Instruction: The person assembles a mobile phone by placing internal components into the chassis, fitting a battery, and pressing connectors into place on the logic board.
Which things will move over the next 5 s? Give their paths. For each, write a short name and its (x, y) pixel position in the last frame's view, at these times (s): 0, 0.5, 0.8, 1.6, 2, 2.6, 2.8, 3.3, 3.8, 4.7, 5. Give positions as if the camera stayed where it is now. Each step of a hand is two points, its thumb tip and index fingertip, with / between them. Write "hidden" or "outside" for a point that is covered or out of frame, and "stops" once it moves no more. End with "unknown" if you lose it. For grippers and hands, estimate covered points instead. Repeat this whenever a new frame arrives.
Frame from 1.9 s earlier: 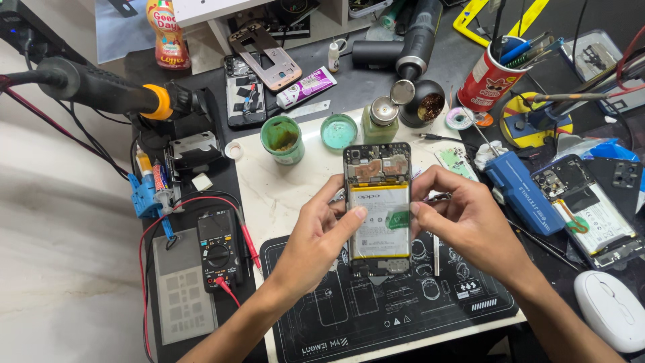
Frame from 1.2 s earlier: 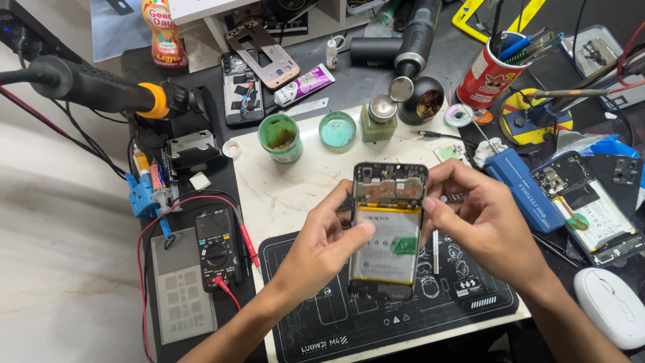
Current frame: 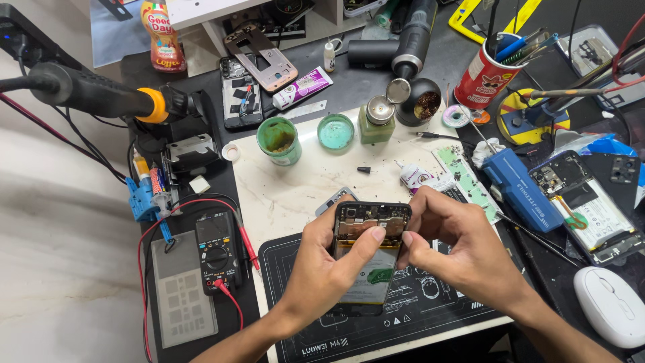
opened black Oppo phone with exposed battery: (366, 258) (367, 262) (367, 266) (371, 266) (373, 266) (370, 269) (370, 269) (371, 269) (371, 271) (360, 259) (359, 259)
left hand: (379, 234)/(379, 235) (377, 244)/(366, 249) (379, 254)/(367, 259) (383, 257)/(374, 258) (382, 260)/(375, 260) (381, 260)/(367, 263) (382, 259)/(370, 261) (382, 263)/(374, 263) (383, 260)/(369, 262) (369, 235)/(364, 237) (368, 235)/(365, 233)
right hand: (405, 242)/(409, 238) (413, 248)/(412, 244) (418, 249)/(410, 245) (419, 250)/(412, 244) (420, 252)/(417, 250) (420, 257)/(420, 249) (420, 254)/(419, 248) (420, 257)/(422, 253) (419, 252)/(427, 253) (410, 229)/(413, 220) (416, 227)/(416, 222)

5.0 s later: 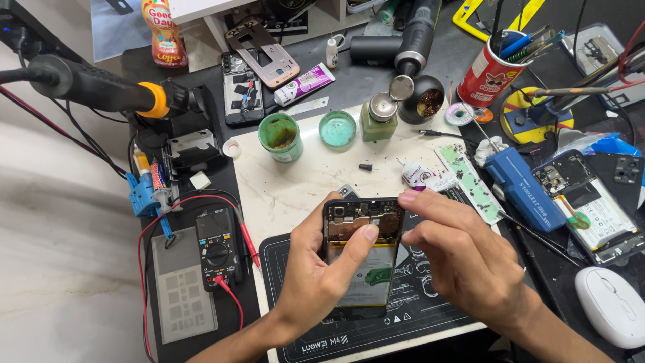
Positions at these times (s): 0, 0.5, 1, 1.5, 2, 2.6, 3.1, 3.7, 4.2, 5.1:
left hand: (370, 233)/(367, 232) (369, 232)/(363, 233) (373, 240)/(364, 243) (375, 245)/(371, 241) (378, 251)/(364, 256) (376, 250)/(366, 252) (367, 240)/(357, 243) (373, 248)/(365, 248) (369, 243)/(364, 244) (374, 236)/(373, 233)
right hand: (418, 225)/(419, 221) (410, 239)/(412, 193) (411, 241)/(406, 206) (412, 241)/(406, 212) (414, 243)/(406, 222) (418, 242)/(406, 226) (410, 260)/(398, 218) (408, 253)/(404, 230) (406, 252)/(418, 210) (406, 245)/(407, 229)

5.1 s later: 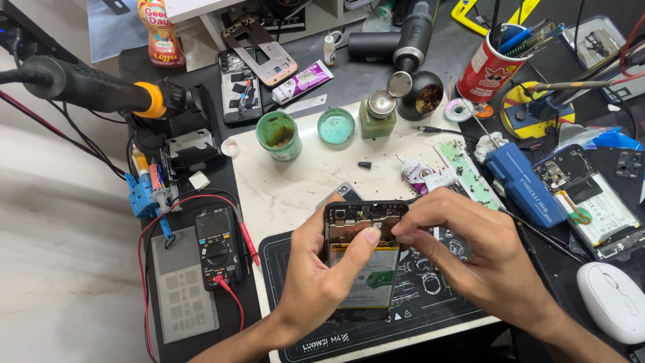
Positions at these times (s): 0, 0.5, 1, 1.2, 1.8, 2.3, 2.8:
left hand: (373, 235)/(371, 231) (374, 236)/(371, 234) (372, 236)/(364, 239) (372, 238)/(365, 241) (378, 254)/(367, 254) (376, 253)/(366, 253) (375, 249)/(368, 250)
right hand: (405, 243)/(406, 228) (414, 235)/(412, 228) (408, 235)/(414, 213) (408, 236)/(422, 199) (417, 246)/(409, 223) (414, 248)/(405, 217) (413, 246)/(405, 215)

